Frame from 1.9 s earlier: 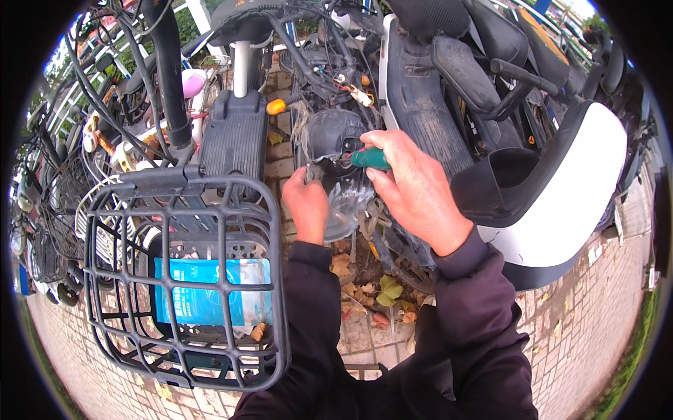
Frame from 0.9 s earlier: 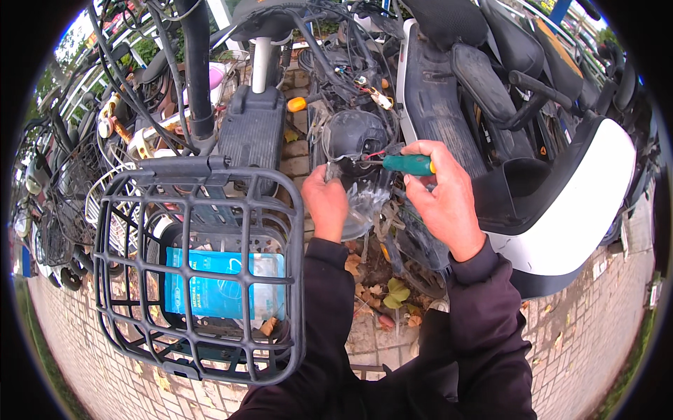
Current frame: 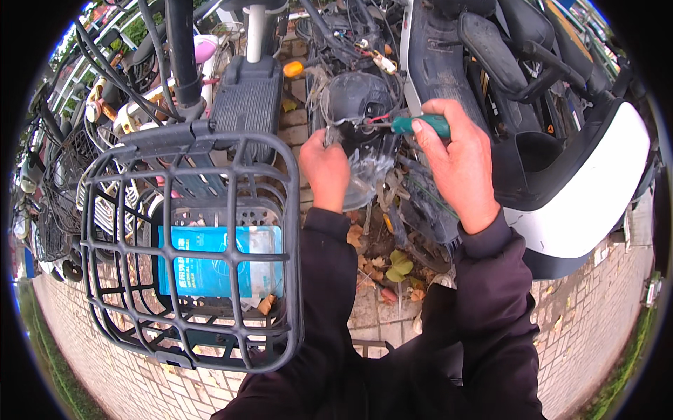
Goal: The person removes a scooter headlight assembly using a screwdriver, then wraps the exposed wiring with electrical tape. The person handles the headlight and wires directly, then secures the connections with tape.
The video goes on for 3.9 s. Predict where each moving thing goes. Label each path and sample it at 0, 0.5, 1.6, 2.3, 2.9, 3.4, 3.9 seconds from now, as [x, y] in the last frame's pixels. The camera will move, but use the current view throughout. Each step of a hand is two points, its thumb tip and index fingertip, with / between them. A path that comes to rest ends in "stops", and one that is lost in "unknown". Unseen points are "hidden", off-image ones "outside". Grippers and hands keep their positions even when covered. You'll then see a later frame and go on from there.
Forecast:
green-handled screwdriver: [405, 125] [410, 128] [434, 159] [419, 163] [414, 164] [437, 159] [424, 139]
left hand: [332, 146]/[336, 135] [330, 144]/[334, 135] [338, 139]/[328, 123] [345, 126]/[356, 123] [335, 123]/[346, 129] [330, 122]/[331, 123] [330, 120]/[329, 121]
right hand: [419, 129]/[431, 112] [424, 130]/[438, 103] [462, 174]/[460, 165] [449, 175]/[447, 168] [439, 179]/[446, 166] [462, 171]/[467, 163] [436, 146]/[447, 136]

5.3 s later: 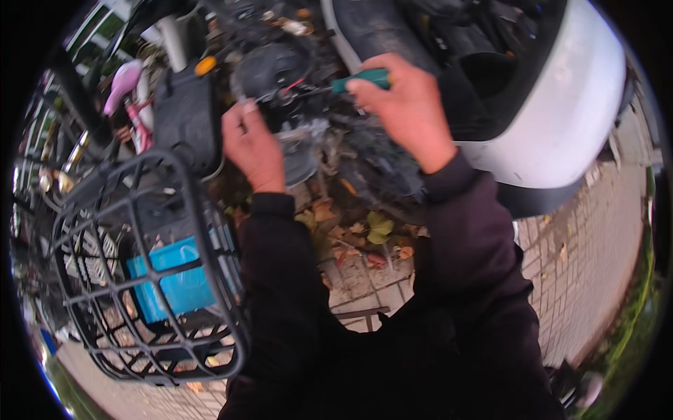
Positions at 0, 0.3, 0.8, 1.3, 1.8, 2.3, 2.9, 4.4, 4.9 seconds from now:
green-handled screwdriver: [349, 83] [348, 80] [346, 78] [340, 81] [333, 76] [331, 82] [340, 82] [338, 94] [335, 93]
left hand: [249, 107]/[250, 106] [252, 103]/[253, 104] [251, 101]/[253, 101] [253, 103]/[255, 107] [256, 105]/[256, 111] [258, 110]/[260, 116] [267, 109]/[267, 111] [254, 107]/[264, 109] [253, 105]/[264, 108]
right hand: [353, 85]/[362, 75] [356, 75]/[363, 69] [356, 71]/[363, 60] [352, 81]/[355, 65] [339, 48]/[361, 75] [337, 61]/[360, 80] [344, 61]/[362, 77] [355, 94]/[365, 78] [351, 82]/[364, 74]

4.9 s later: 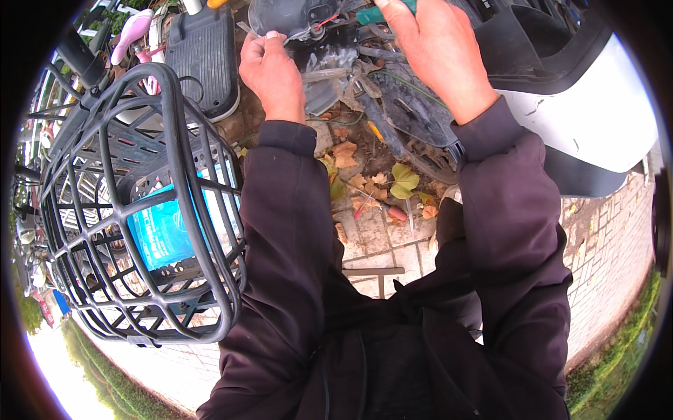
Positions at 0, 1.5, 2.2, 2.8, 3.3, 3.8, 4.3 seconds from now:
scooter headlight assembly: [310, 42] [310, 35] [308, 37] [309, 36] [301, 36] [285, 37] [285, 36]
left hand: [272, 35]/[285, 38] [280, 35]/[289, 40] [277, 36]/[289, 38] [277, 35]/[288, 40] [274, 44]/[281, 40] [259, 44]/[256, 39] [262, 43]/[261, 39]
right hand: [389, 5]/outside [391, 21]/outside [400, 30]/[410, 12] [393, 20]/outside [379, 38]/[367, 17] [362, 37]/[365, 12] [365, 37]/[380, 4]

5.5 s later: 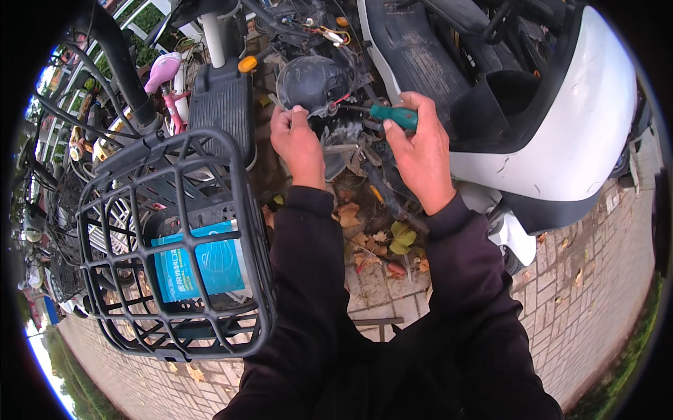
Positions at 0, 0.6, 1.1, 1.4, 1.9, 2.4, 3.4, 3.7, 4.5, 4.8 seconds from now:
green-handled screwdriver: [383, 113] [388, 115] [402, 120] [418, 118] [418, 119] [415, 119] [405, 127] [407, 126] [373, 165] [378, 154]
scooter headlight assembly: [321, 108] [324, 110] [325, 118] [320, 122] [315, 124] [310, 126] [296, 129] stops
left hand: [298, 108]/[307, 115] [290, 107]/[302, 111] [287, 109]/[297, 112] [281, 111]/[291, 112] [274, 117]/[283, 118] [268, 110]/[276, 109] [329, 110]/[336, 114] [333, 112]/[338, 117] [266, 122]/[281, 121] [252, 137]/[273, 135]
right hand: [387, 121]/[406, 97] [401, 126]/[405, 108] [417, 131]/[420, 112] [443, 126]/[441, 109] [446, 127]/[444, 111] [444, 125]/[441, 113] [431, 128]/[431, 118] [430, 126]/[432, 117] [361, 169]/[359, 163] [324, 137]/[328, 134]

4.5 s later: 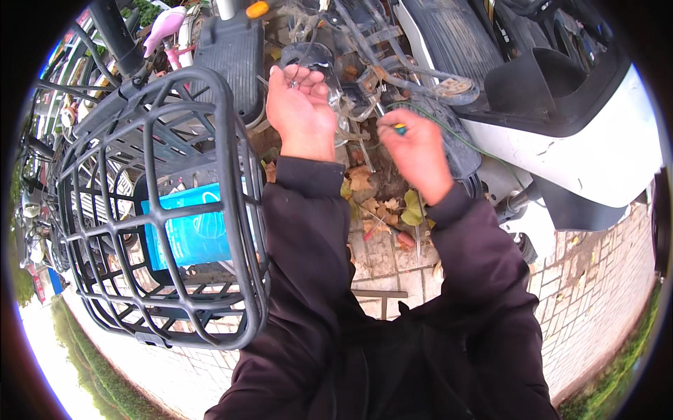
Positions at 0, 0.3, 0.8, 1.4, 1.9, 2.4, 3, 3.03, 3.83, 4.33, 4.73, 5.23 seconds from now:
green-handled screwdriver: [395, 126] [402, 114] [415, 93] [430, 68] [432, 58] [470, 106] [464, 89] [464, 90] [439, 43] [433, 39] stops
scooter headlight assembly: [316, 71] [310, 77] [308, 75] [347, 49] [341, 55] [320, 47] [322, 36] [322, 35] [354, 36] stops
left hand: [274, 70]/[292, 69] [257, 87]/[282, 83] [254, 73]/[282, 77] [259, 55]/[282, 68] [310, 67]/[313, 71] [300, 61]/[294, 73] [295, 49]/[299, 50] [296, 48]/[300, 50] [329, 49]/[317, 61] [332, 48]/[323, 54] stops
right hand: [381, 129]/[379, 122] [340, 92]/[345, 89] [343, 95]/[351, 93] [407, 70]/[422, 78] [408, 52]/[414, 41] [515, 68]/[503, 67] [480, 82]/[487, 72] [480, 88]/[488, 80] [460, 63]/[471, 50] [457, 55]/[463, 44] stops

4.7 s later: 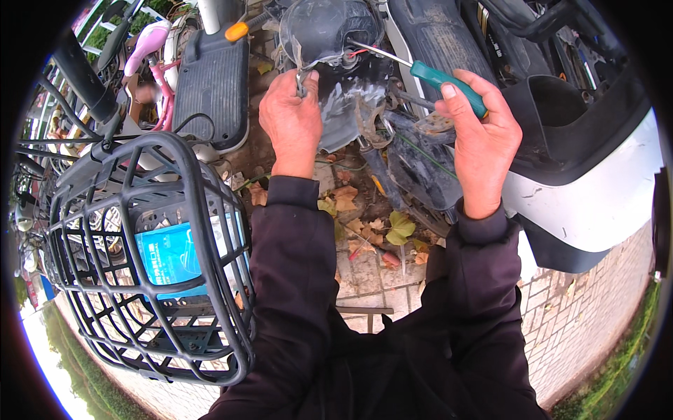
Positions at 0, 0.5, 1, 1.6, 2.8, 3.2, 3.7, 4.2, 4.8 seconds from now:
green-handled screwdriver: [421, 70] [422, 68] [422, 28] [420, 31] [399, 17] [398, 10] [389, 11] [388, 11] [394, 13]
right hand: [447, 89]/[456, 73] [448, 85]/[456, 72] [447, 13]/[455, 24] [448, 15]/[455, 28] outside outside outside outside outside

